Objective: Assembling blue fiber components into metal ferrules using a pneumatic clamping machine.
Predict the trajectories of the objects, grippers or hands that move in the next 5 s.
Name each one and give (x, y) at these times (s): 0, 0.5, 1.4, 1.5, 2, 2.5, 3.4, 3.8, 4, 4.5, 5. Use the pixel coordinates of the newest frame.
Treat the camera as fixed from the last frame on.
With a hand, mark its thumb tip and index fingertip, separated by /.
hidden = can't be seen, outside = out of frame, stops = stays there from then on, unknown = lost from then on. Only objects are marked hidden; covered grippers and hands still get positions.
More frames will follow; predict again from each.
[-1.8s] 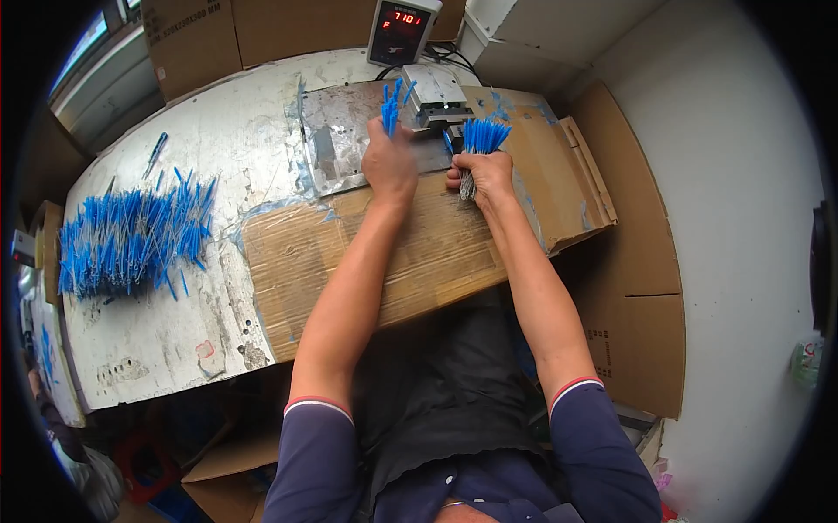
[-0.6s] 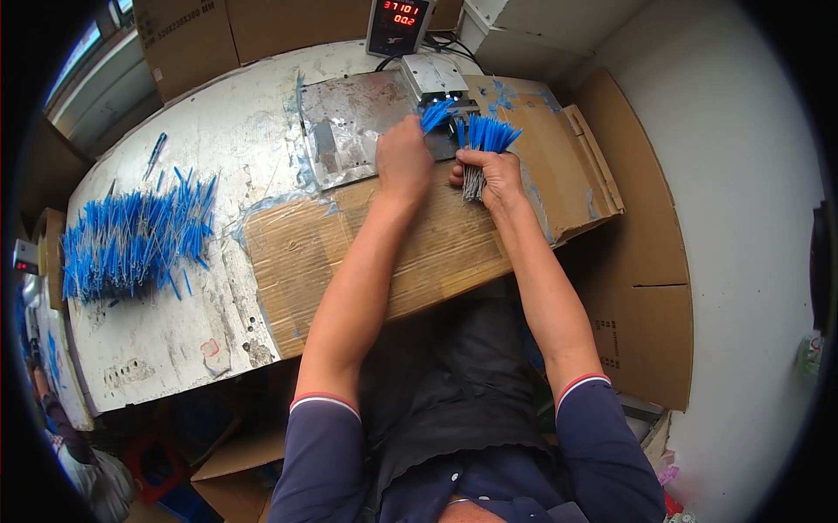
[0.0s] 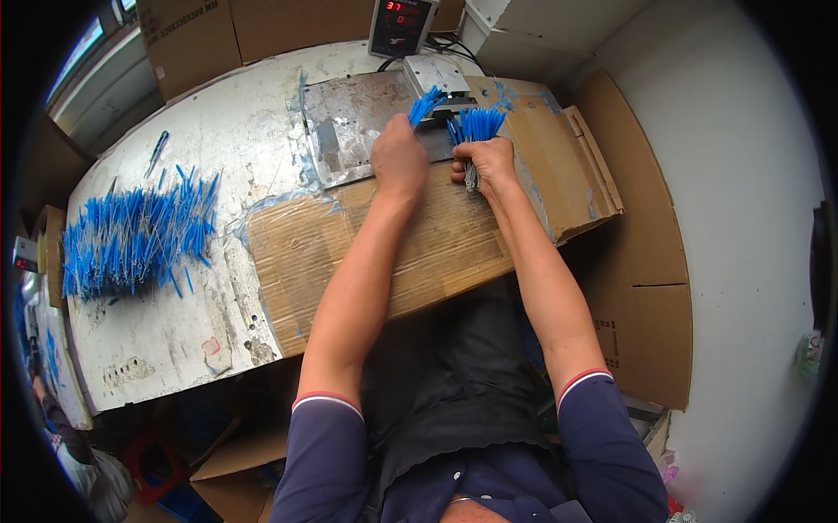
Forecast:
small bundle of blue-tipped metal rods: (424, 107) (421, 104) (436, 121) (434, 119) (415, 104) (428, 114) (412, 104) (419, 105) (425, 109) (433, 115) (414, 104)
right hand: (455, 150)/(459, 152) (452, 142)/(456, 144) (456, 151)/(462, 151) (454, 149)/(460, 150) (451, 139)/(456, 141) (460, 140)/(462, 141) (452, 136)/(457, 138) (455, 133)/(456, 136) (462, 138)/(464, 139) (457, 154)/(459, 157) (455, 149)/(460, 150)

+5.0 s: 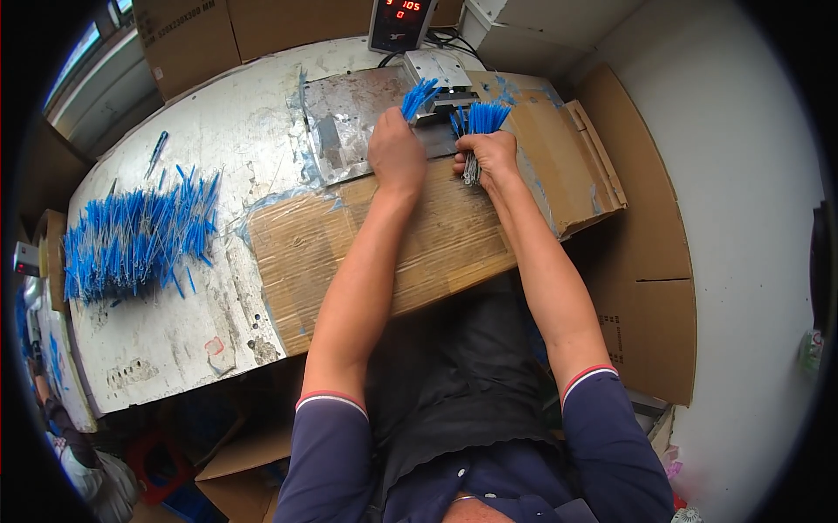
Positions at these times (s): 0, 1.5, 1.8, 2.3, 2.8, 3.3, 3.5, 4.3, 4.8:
small bundle of blue-tipped metal rods: (416, 99) (416, 98) (411, 95) (431, 105) (441, 112) (438, 100) stops
thick bundle of blue-tipped metal rods: (479, 135) (485, 142) (481, 135) (487, 140) (487, 142) (483, 146) stops
left hand: (403, 125)/(402, 118) (403, 125)/(404, 116) (399, 123)/(398, 110) (412, 126)/(412, 117) (419, 132)/(420, 123) (434, 120)/(433, 118) stops

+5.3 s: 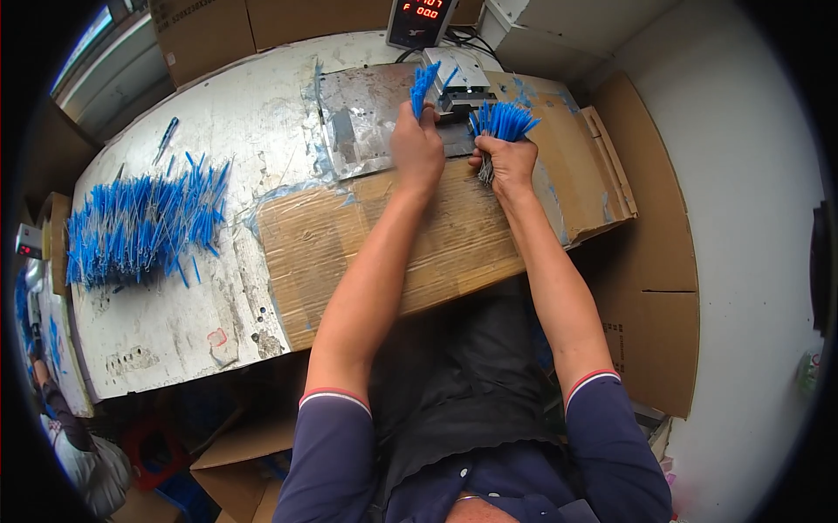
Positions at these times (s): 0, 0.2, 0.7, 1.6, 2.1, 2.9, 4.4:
small bundle of blue-tipped metal rods: (422, 90) (425, 90) (428, 89) (453, 103) (458, 114) (443, 101) (434, 101)
left hand: (428, 110)/(428, 110) (430, 107)/(428, 110) (432, 111)/(430, 112) (436, 123)/(434, 117) (434, 132)/(436, 127) (427, 120)/(424, 114) (455, 120)/(453, 122)

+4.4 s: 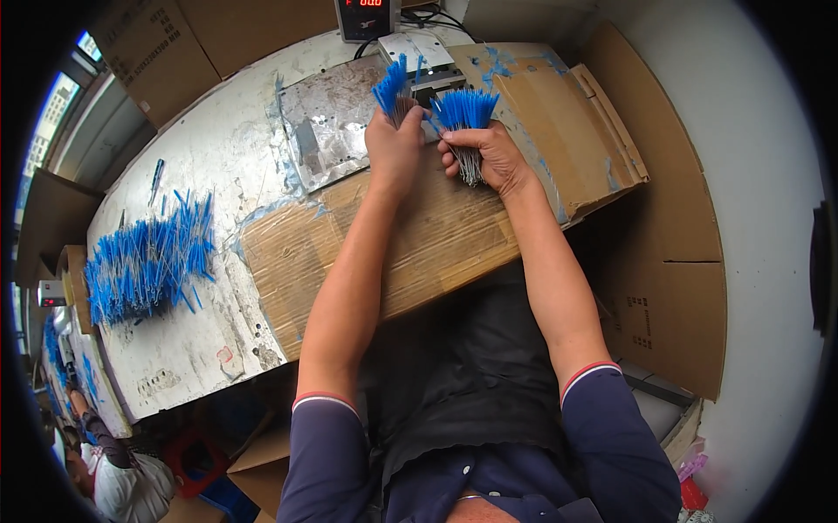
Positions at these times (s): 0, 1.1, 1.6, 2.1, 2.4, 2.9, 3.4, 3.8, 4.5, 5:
small bundle of blue-tipped metal rods: (393, 92) (381, 100) (372, 103) (288, 171) (228, 247) (241, 445) (249, 428) (221, 340) (336, 104) (391, 101)
thick bundle of blue-tipped metal rods: (465, 128) (472, 133) (473, 128) (477, 126) (477, 128) (488, 120) (488, 120) (477, 127) (466, 128) (460, 129)
single blue-tipped metal rod: hidden (430, 128) (395, 131) (358, 135) (281, 213) (242, 407) hidden hidden hidden hidden
left hand: (419, 107)/(418, 110) (409, 109)/(407, 113) (400, 115)/(399, 126) (318, 161)/(322, 166) (264, 233)/(270, 230) (240, 429)/(245, 426) (249, 416)/(253, 412) (246, 322)/(243, 313) (363, 111)/(367, 106) (400, 110)/(398, 105)
right hand: (448, 135)/(444, 133) (456, 142)/(453, 134) (456, 136)/(450, 131) (457, 127)/(453, 124) (454, 129)/(452, 124) (463, 123)/(462, 116) (458, 127)/(460, 119) (453, 133)/(455, 127) (446, 132)/(448, 128) (439, 139)/(445, 134)

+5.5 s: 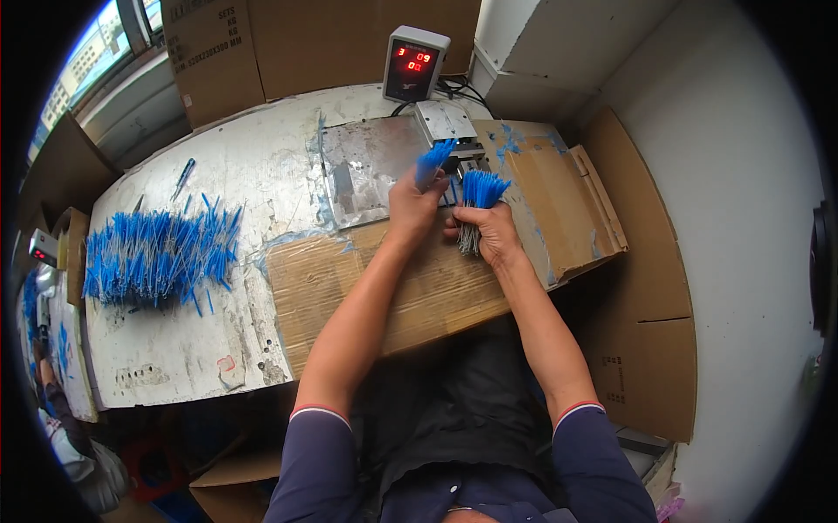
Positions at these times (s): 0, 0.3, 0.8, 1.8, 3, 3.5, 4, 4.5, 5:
small bundle of blue-tipped metal rods: (432, 163) (434, 165) (410, 157) (439, 162) (412, 152) (437, 159) (441, 165) (438, 157) (426, 157)
thick bundle of blue-tipped metal rods: (478, 205) (473, 207) (486, 184) (486, 191) (480, 177) (485, 188) (484, 192) (471, 196) (472, 199)
left hand: (445, 182)/(438, 172) (446, 183)/(441, 173) (422, 168)/(416, 165) (425, 180)/(429, 173) (412, 165)/(406, 166) (424, 176)/(418, 174) (424, 182)/(424, 174) (434, 171)/(433, 168) (435, 172)/(433, 163)
right hand: (458, 208)/(459, 201) (452, 212)/(456, 202) (464, 191)/(466, 192) (468, 190)/(472, 189) (459, 184)/(462, 186) (470, 187)/(469, 185) (469, 193)/(470, 193) (454, 203)/(455, 195) (452, 202)/(455, 194)

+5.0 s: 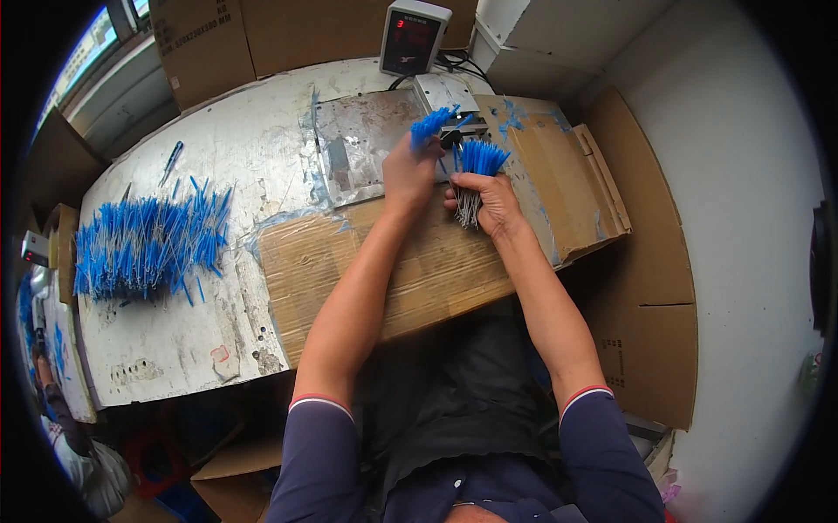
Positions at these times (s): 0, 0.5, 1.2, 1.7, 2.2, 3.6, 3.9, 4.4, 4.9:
small bundle of blue-tipped metal rods: (427, 131) (415, 126) (402, 120) (437, 133) (443, 142) (424, 125) (434, 131) (439, 136) (422, 125)
thick bundle of blue-tipped metal rods: (475, 175) (481, 170) (486, 159) (493, 170) (489, 171) (490, 158) stops
left hand: (437, 147)/(434, 137) (425, 141)/(420, 134) (405, 136)/(404, 131) (421, 154)/(422, 142) (422, 161)/(425, 152) (414, 141)/(409, 139) (423, 151)/(417, 143) (425, 154)/(419, 146) (414, 145)/(411, 140)
right hand: (454, 178)/(457, 170) (456, 174)/(462, 167) (465, 161)/(470, 160) (471, 170)/(476, 163) (466, 169)/(472, 164) (465, 156)/(468, 158) (471, 160)/(470, 161) (472, 166)/(475, 164) (465, 165)/(468, 167)

